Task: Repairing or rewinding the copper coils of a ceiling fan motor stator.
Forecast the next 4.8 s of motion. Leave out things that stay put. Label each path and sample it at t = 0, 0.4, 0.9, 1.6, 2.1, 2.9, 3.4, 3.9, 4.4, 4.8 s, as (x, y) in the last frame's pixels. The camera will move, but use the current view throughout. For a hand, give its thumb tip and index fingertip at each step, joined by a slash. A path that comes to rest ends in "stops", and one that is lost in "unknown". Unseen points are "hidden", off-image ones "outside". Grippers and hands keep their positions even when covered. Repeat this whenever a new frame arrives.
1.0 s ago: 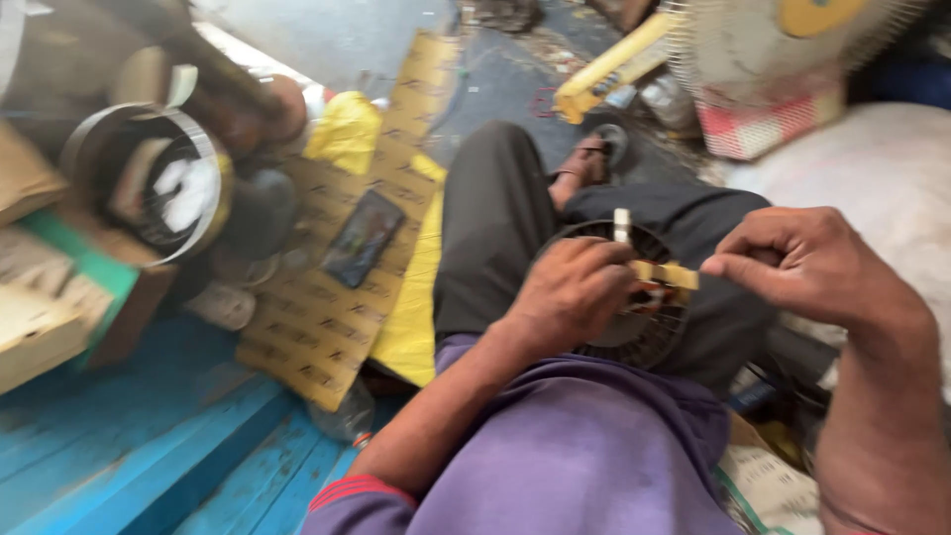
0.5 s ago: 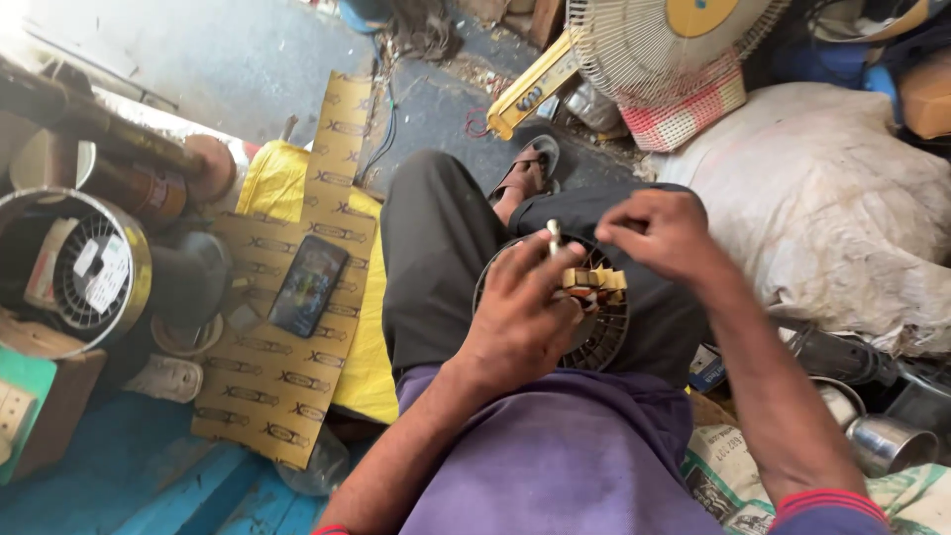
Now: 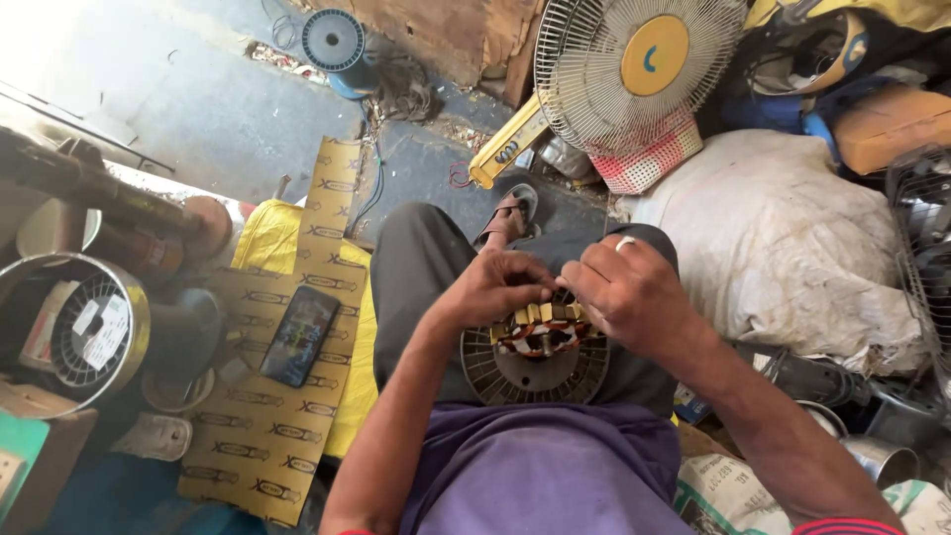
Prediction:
ceiling fan stator with copper coils and shaft: (538, 324) (543, 330) (547, 330) (559, 308) (560, 301) (379, 326) (346, 310) (360, 334) (369, 316) (361, 310)
left hand: (548, 289)/(550, 280) (544, 300)/(546, 294) (536, 285)/(544, 284) (560, 331)/(543, 289) (561, 329)/(541, 296) (383, 344)/(366, 311) (352, 318)/(334, 302) (372, 343)/(351, 319) (376, 325)/(351, 310) (370, 313)/(343, 306)
right hand: (573, 287)/(573, 274) (561, 285)/(561, 274) (556, 292)/(565, 258) (601, 296)/(588, 288) (595, 294)/(582, 289) (598, 292)/(585, 297) (598, 296)/(590, 294) (412, 309)/(373, 274) (423, 294)/(395, 304) (466, 251)/(440, 256)

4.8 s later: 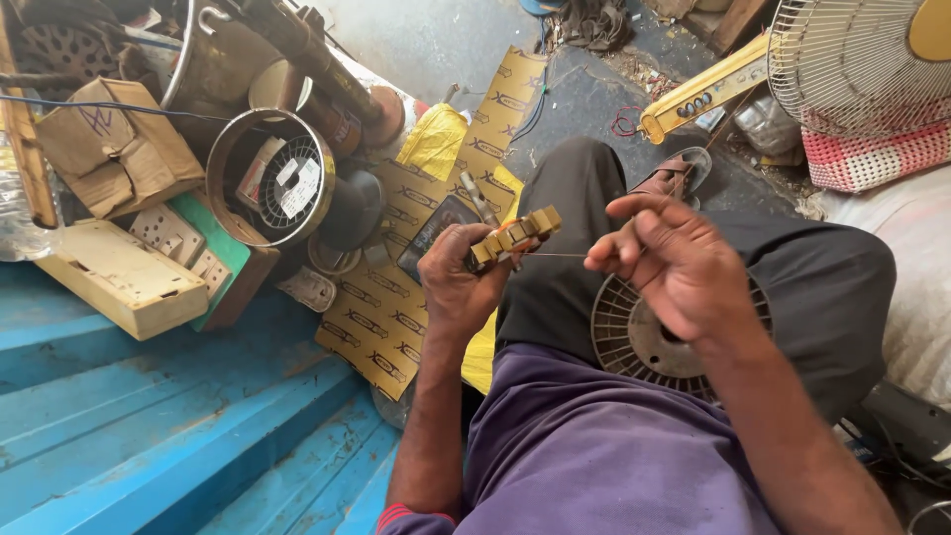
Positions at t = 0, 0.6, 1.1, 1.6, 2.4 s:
ceiling fan stator with copper coils and shaft: (510, 242) (575, 284) (759, 323) outside outside
dark grey ribbed plastic spool: (679, 324) (679, 324) (679, 324) (706, 345) (692, 346)
left hand: (517, 248)/(495, 234) (571, 301)/(559, 270) (760, 345)/(751, 310) (720, 303)/(718, 255) (713, 301)/(707, 257)
right hand: (644, 215)/(614, 212) (606, 284)/(616, 233) (754, 350)/(763, 317) outside outside

